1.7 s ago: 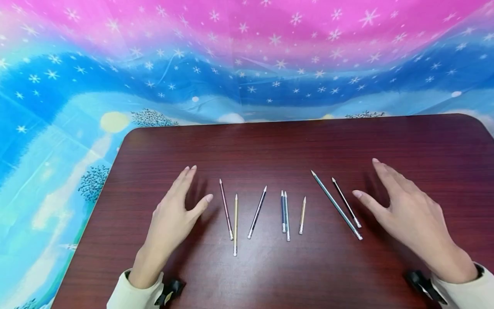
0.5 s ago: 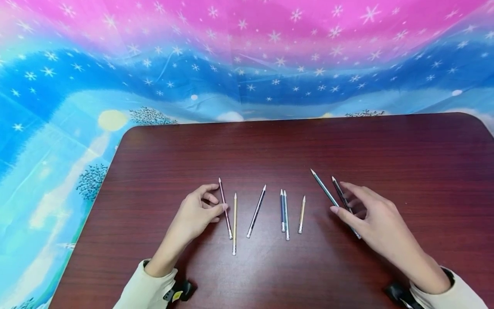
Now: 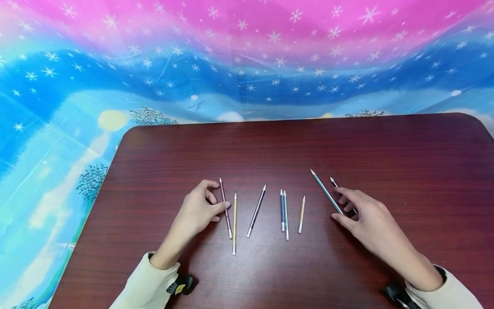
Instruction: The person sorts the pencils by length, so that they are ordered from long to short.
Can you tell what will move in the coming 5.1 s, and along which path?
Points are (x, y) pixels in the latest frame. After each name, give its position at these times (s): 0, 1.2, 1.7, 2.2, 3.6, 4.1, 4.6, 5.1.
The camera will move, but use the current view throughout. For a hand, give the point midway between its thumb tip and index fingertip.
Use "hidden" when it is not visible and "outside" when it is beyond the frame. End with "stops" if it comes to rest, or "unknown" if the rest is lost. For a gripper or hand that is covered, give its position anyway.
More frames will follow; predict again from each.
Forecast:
long teal pencil: (335, 203) (328, 208) (328, 206) (330, 206) (295, 180) (262, 160) (235, 148) (216, 148)
pink-red pencil: (225, 209) (222, 210) (221, 210) (221, 209) (216, 201) (213, 198) (205, 194) (199, 192)
left hand: (226, 196) (228, 202) (226, 201) (224, 201) (220, 193) (216, 190) (207, 186) (201, 182)
right hand: (337, 203) (332, 212) (331, 212) (334, 211) (299, 179) (265, 159) (237, 147) (219, 148)

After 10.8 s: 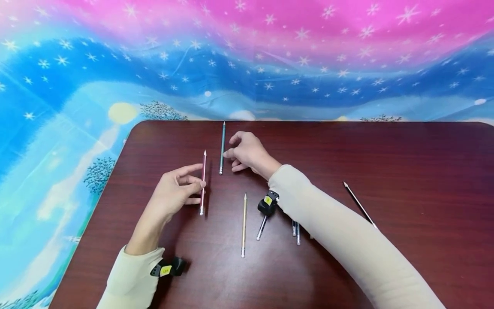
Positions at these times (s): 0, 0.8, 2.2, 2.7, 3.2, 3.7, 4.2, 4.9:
pink-red pencil: (203, 183) (215, 158) (231, 148) stops
left hand: (205, 174) (218, 150) (234, 140) stops
right hand: (228, 149) (263, 158) (306, 179) (308, 178) (312, 180) (315, 180) stops

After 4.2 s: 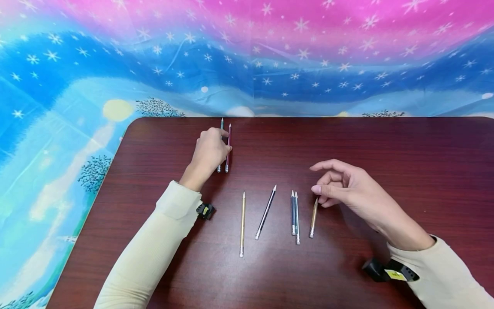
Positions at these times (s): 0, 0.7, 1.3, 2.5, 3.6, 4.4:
left hand: (233, 140) (232, 140) (232, 140) (229, 137) (233, 197) (243, 214)
right hand: (315, 179) (315, 181) (315, 181) (315, 182) (288, 201) (270, 210)

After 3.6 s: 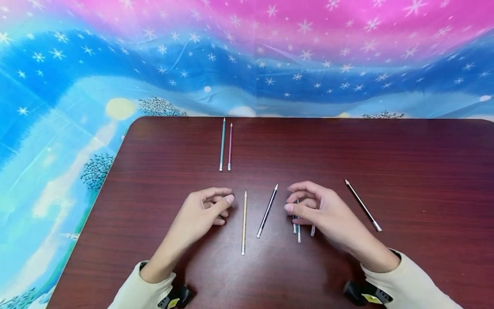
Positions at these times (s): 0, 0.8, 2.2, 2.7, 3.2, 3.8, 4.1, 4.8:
long yellow pencil: (245, 222) (245, 222) (244, 223) (242, 223) (242, 222) (242, 214) (242, 206) (240, 184)
dark navy pencil: (268, 211) (268, 211) (270, 209) (271, 210) (272, 209) (275, 208) (277, 207) (279, 199)
left hand: (235, 196) (245, 212) (248, 220) (246, 219) (245, 219) (244, 211) (243, 203) (241, 178)
right hand: (289, 200) (271, 209) (271, 206) (273, 209) (274, 208) (277, 201) (279, 198) (280, 190)

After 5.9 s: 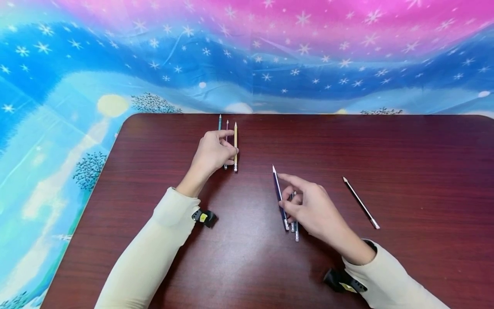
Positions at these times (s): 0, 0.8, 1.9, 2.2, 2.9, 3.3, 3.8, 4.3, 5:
dark navy pencil: (280, 198) (280, 198) (283, 198) (282, 198) (283, 197) (282, 193) (278, 185) (270, 160) (256, 148)
right hand: (282, 190) (282, 189) (283, 189) (283, 189) (284, 188) (284, 185) (281, 177) (272, 155) (257, 144)

